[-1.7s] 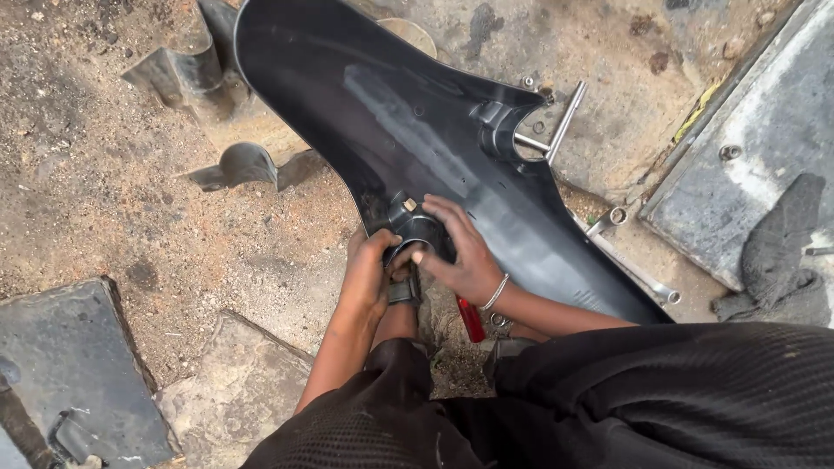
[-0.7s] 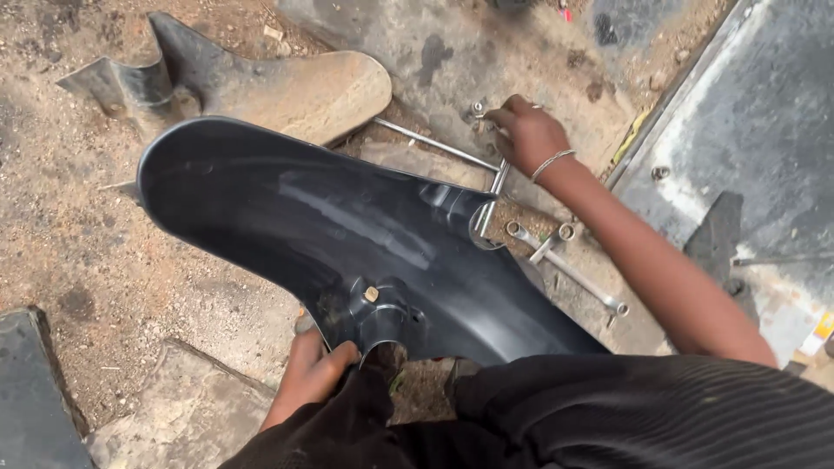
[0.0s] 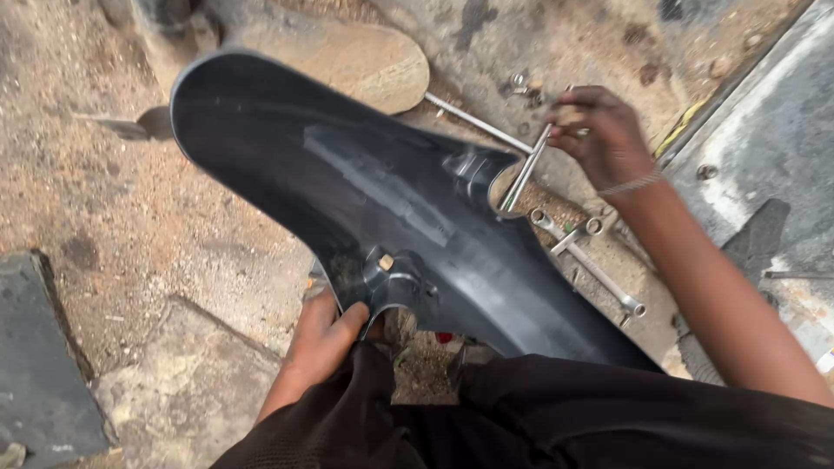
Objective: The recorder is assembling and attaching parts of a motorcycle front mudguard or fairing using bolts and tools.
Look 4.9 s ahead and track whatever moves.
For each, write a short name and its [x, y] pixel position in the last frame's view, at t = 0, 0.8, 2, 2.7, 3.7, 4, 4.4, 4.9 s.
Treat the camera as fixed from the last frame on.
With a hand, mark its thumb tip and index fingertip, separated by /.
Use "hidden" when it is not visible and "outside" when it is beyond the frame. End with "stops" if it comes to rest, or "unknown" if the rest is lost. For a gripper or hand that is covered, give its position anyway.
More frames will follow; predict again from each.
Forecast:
black motorcycle front mudguard: [404, 215] [400, 206] [406, 206] [417, 214] [437, 210] [449, 198] [446, 205] [450, 197]
brass flat-headed bolt: [573, 130] [433, 286] [426, 289] [425, 283] [436, 278] [434, 277] stops
round metal washer: hidden hidden hidden [511, 99] [404, 349] [416, 312] [424, 286] hidden
left hand: [359, 309]/[366, 297] [360, 305]/[363, 295] [355, 304]/[361, 293] [363, 288]/[360, 278] [401, 346]/[405, 337] [417, 321]/[413, 317] [423, 289]/[415, 281] [430, 290]/[416, 276]
right hand: [570, 115]/[563, 103] [439, 293]/[426, 284] [473, 275]/[471, 271] [518, 104]/[515, 99] [437, 336]/[441, 268] [452, 304]/[447, 259] [449, 301]/[437, 276] [441, 295]/[437, 268]

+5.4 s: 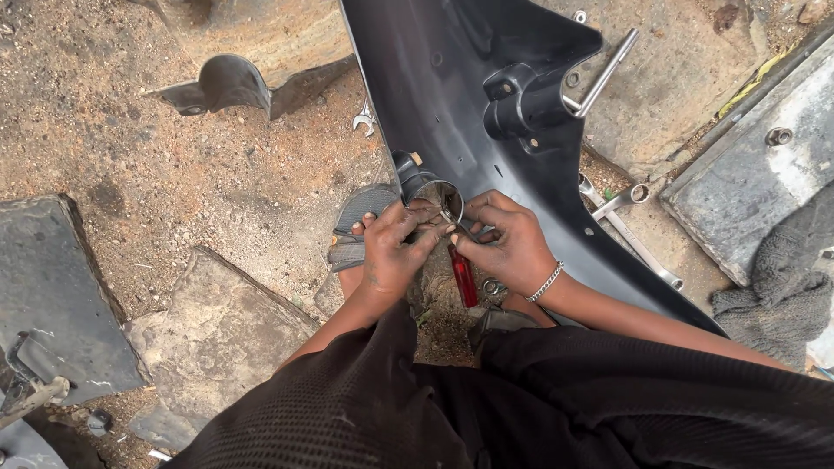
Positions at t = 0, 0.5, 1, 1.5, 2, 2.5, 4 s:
brass flat-headed bolt: [447, 216] [442, 212] [440, 206] [442, 203] [439, 201] hidden hidden
round metal washer: hidden hidden [435, 209] [437, 206] [434, 202] [436, 197] [444, 183]
left hand: [445, 229]/[437, 209] [443, 226]/[433, 207] [439, 221]/[431, 202] [439, 219]/[430, 197] [432, 209]/[432, 195] [431, 202]/[427, 194] [440, 192]/[435, 175]
right hand: [456, 240]/[459, 219] [451, 236]/[452, 211] [447, 225]/[454, 203] [449, 222]/[453, 202] [449, 220]/[452, 200] [450, 214]/[454, 202] [455, 216]/[452, 178]

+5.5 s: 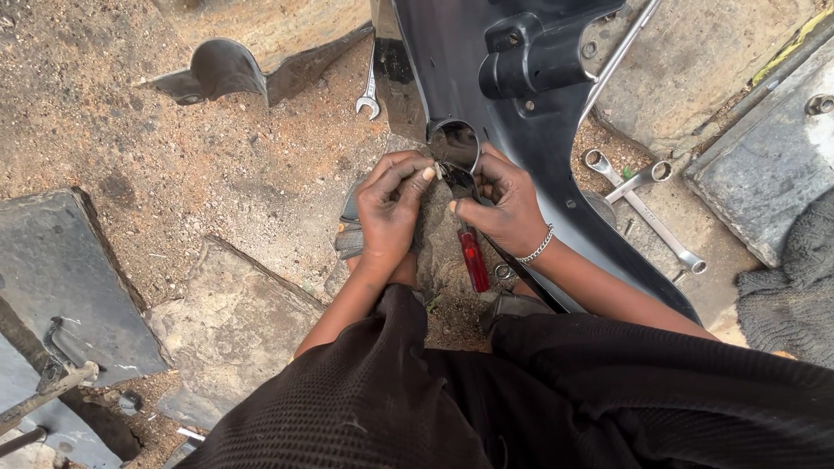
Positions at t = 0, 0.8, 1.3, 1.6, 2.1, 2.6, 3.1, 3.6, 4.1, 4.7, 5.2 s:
brass flat-headed bolt: hidden hidden hidden hidden hidden [470, 158] [487, 176] hidden hidden [474, 186] [473, 185]
round metal washer: [437, 169] [436, 175] [439, 173] [440, 166] [445, 161] [470, 158] [486, 175] [486, 181] [487, 182] [474, 185] [476, 184]
left hand: [430, 172]/[431, 161] [434, 176]/[426, 171] [443, 187]/[430, 170] [441, 186]/[440, 166] [445, 186]/[446, 163] [465, 171]/[457, 154] [495, 189]/[476, 195] [474, 182]/[461, 182] [478, 184]/[462, 183] [482, 200]/[470, 170] [478, 208]/[475, 204]
right hand: [453, 206]/[469, 195] [453, 208]/[466, 197] [451, 207]/[465, 198] [451, 195]/[453, 179] [451, 173]/[467, 166] [489, 169]/[486, 172] [504, 185]/[505, 163] [493, 191]/[496, 180] [490, 195]/[497, 168] [510, 189]/[499, 181] [504, 184]/[499, 182]

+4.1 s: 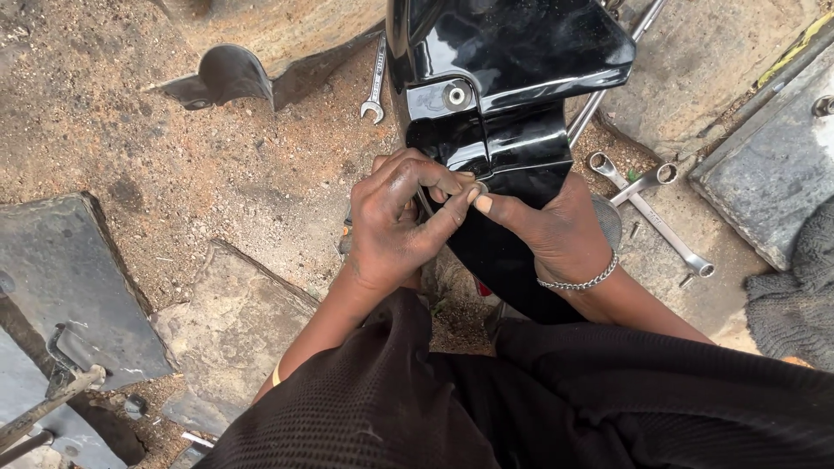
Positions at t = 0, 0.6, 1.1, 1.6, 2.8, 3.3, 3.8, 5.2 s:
black motorcycle front mudguard: [495, 130] [483, 129] [480, 128] [480, 127] [472, 129] [462, 130] [471, 129] [460, 135]
brass flat-headed bolt: hidden [467, 194] [465, 193] [464, 189] hidden hidden hidden [444, 196]
round metal washer: [478, 190] [466, 194] [467, 193] [464, 187] [454, 188] [450, 187] [458, 184] [443, 196]
left hand: [470, 193]/[453, 193] [475, 208]/[460, 179] [470, 217]/[467, 214] [452, 206]/[456, 191] [458, 198]/[452, 174] [441, 192]/[445, 171] [452, 194]/[450, 172] [437, 197]/[437, 183]
right hand: [482, 203]/[488, 175] [502, 195]/[491, 188] [497, 191]/[492, 189] [479, 196]/[478, 169] [467, 190]/[475, 192] [471, 183]/[464, 180] [469, 192]/[469, 182] [451, 218]/[457, 186]

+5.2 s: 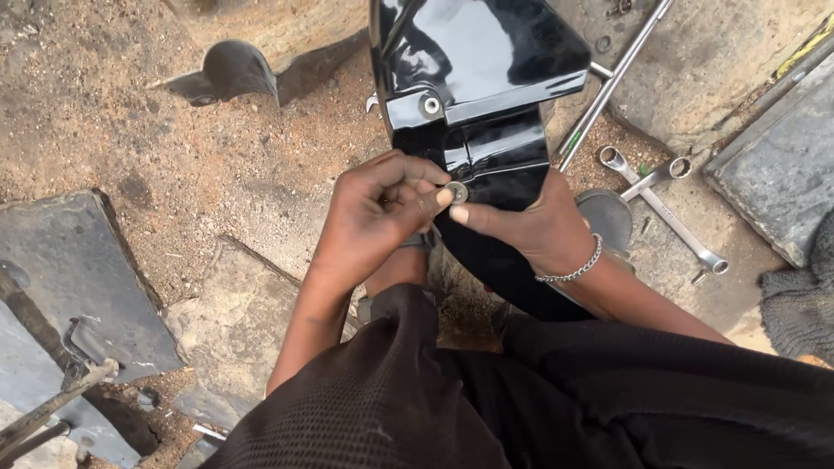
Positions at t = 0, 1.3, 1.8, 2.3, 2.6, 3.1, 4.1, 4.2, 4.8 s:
round metal washer: [455, 193] [439, 183] [442, 200] [451, 200] [455, 201] [457, 203] [461, 198] stops
left hand: [449, 194]/[450, 180] [433, 188]/[439, 168] [455, 213]/[433, 214] [461, 223]/[448, 194] [469, 221]/[453, 192] [474, 225]/[456, 194] [453, 204]/[459, 186] [455, 200]/[456, 182] [454, 199]/[452, 188]
right hand: [462, 216]/[470, 183] [493, 187]/[478, 174] [494, 188]/[483, 168] [492, 187]/[480, 164] [490, 187]/[474, 170] [492, 187]/[477, 165] [471, 211]/[472, 191] stops

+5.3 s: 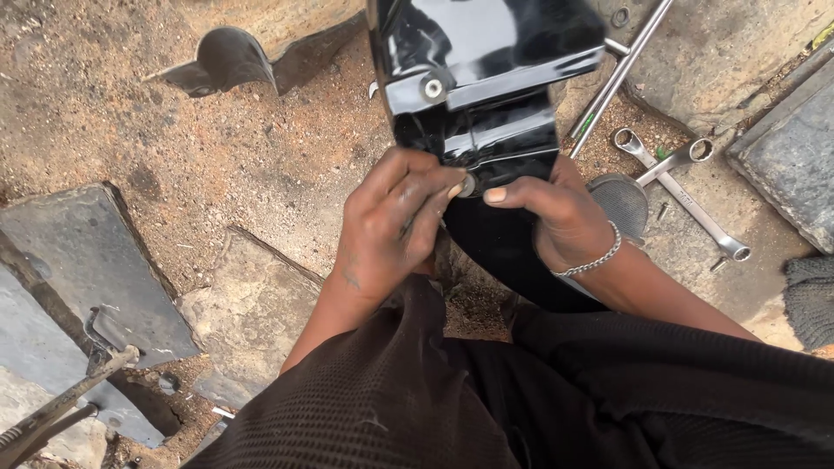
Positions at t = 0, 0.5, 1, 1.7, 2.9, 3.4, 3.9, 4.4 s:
black motorcycle front mudguard: [482, 124] [471, 128] [477, 133] [465, 136] [458, 133] [453, 137] [449, 136] [427, 116]
round metal washer: [464, 185] [461, 187] [464, 192] [460, 198] [452, 204] [445, 205] [442, 206] hidden
left hand: [454, 189]/[457, 173] [455, 197]/[448, 182] [455, 194]/[453, 171] [432, 200]/[446, 182] [440, 203]/[436, 190] [437, 221]/[437, 199] [439, 213]/[429, 205] [419, 227]/[404, 222]
right hand: [498, 195]/[486, 165] [495, 191]/[481, 181] [477, 198]/[469, 184] [475, 197]/[464, 192] [472, 196]/[465, 208] [471, 203]/[455, 206] [464, 206]/[451, 202] [453, 208]/[447, 215]

